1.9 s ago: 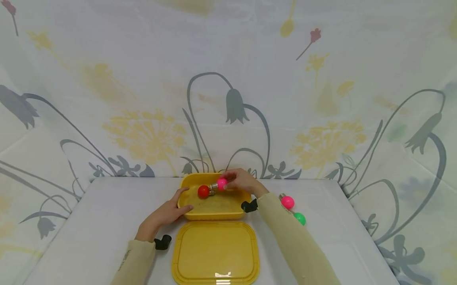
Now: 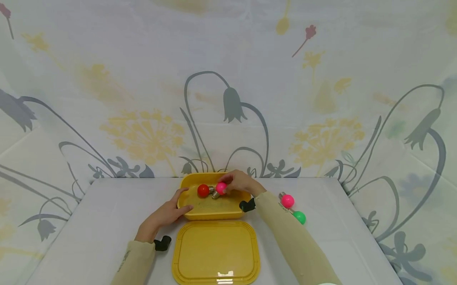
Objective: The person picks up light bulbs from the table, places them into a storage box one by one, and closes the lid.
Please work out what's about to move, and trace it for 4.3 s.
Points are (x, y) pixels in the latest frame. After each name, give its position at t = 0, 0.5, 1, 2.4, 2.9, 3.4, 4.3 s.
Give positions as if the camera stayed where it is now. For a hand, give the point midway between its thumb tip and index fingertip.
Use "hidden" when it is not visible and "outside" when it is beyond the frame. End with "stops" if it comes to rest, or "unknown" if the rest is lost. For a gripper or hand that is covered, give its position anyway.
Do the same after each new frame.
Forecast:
right hand: (223, 187) (223, 186) (222, 186) (224, 179) (232, 177) (241, 178) (263, 185)

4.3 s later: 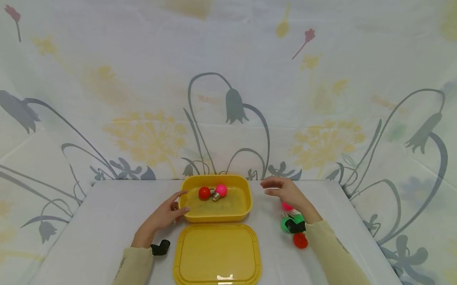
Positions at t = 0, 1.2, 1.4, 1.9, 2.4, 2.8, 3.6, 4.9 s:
pink light bulb: (287, 207) (287, 207) (287, 207) (288, 203) (289, 202) (289, 202) (290, 200) (285, 197)
right hand: (264, 187) (290, 198) (289, 199) (290, 202) (290, 202) (291, 201) (291, 199) (286, 197)

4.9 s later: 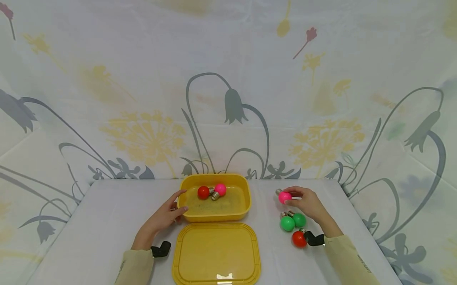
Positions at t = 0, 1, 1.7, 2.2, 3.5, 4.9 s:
pink light bulb: (284, 196) (278, 199) (272, 197) (266, 196) (248, 193) (231, 191)
right hand: (285, 196) (279, 198) (273, 197) (266, 196) (249, 193) (233, 189)

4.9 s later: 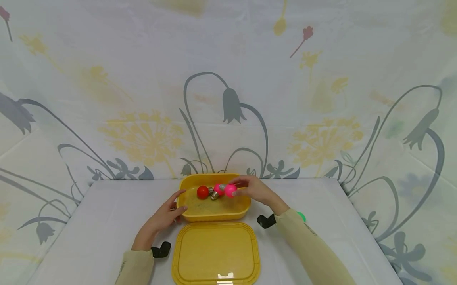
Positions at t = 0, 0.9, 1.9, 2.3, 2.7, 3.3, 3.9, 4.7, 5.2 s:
pink light bulb: (230, 190) (224, 190) (218, 193) (215, 194) (212, 195) (207, 200) (206, 203) (196, 210) (196, 210)
right hand: (232, 189) (227, 187) (220, 190) (217, 191) (214, 193) (209, 198) (208, 200) (207, 200) (207, 196)

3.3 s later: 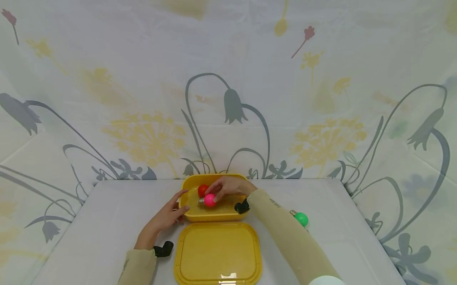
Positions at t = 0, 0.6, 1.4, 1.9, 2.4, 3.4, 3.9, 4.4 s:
pink light bulb: (209, 200) (208, 203) (198, 210) stops
right hand: (211, 198) (210, 200) (209, 200) (209, 196) (211, 192) (217, 194) (223, 197) (232, 197)

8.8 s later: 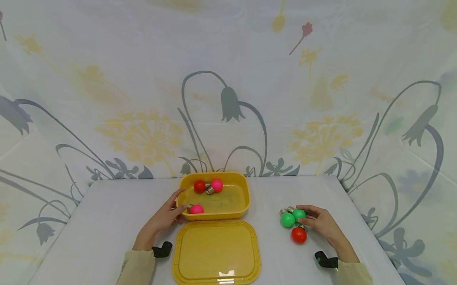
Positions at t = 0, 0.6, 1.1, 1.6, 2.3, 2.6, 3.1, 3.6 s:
green light bulb: (298, 215) (299, 215) (300, 212) (301, 209) (296, 206) (294, 205) (289, 202) (283, 204)
right hand: (298, 213) (299, 212) (300, 209) (301, 207) (297, 204) (295, 203) (290, 201) (284, 201)

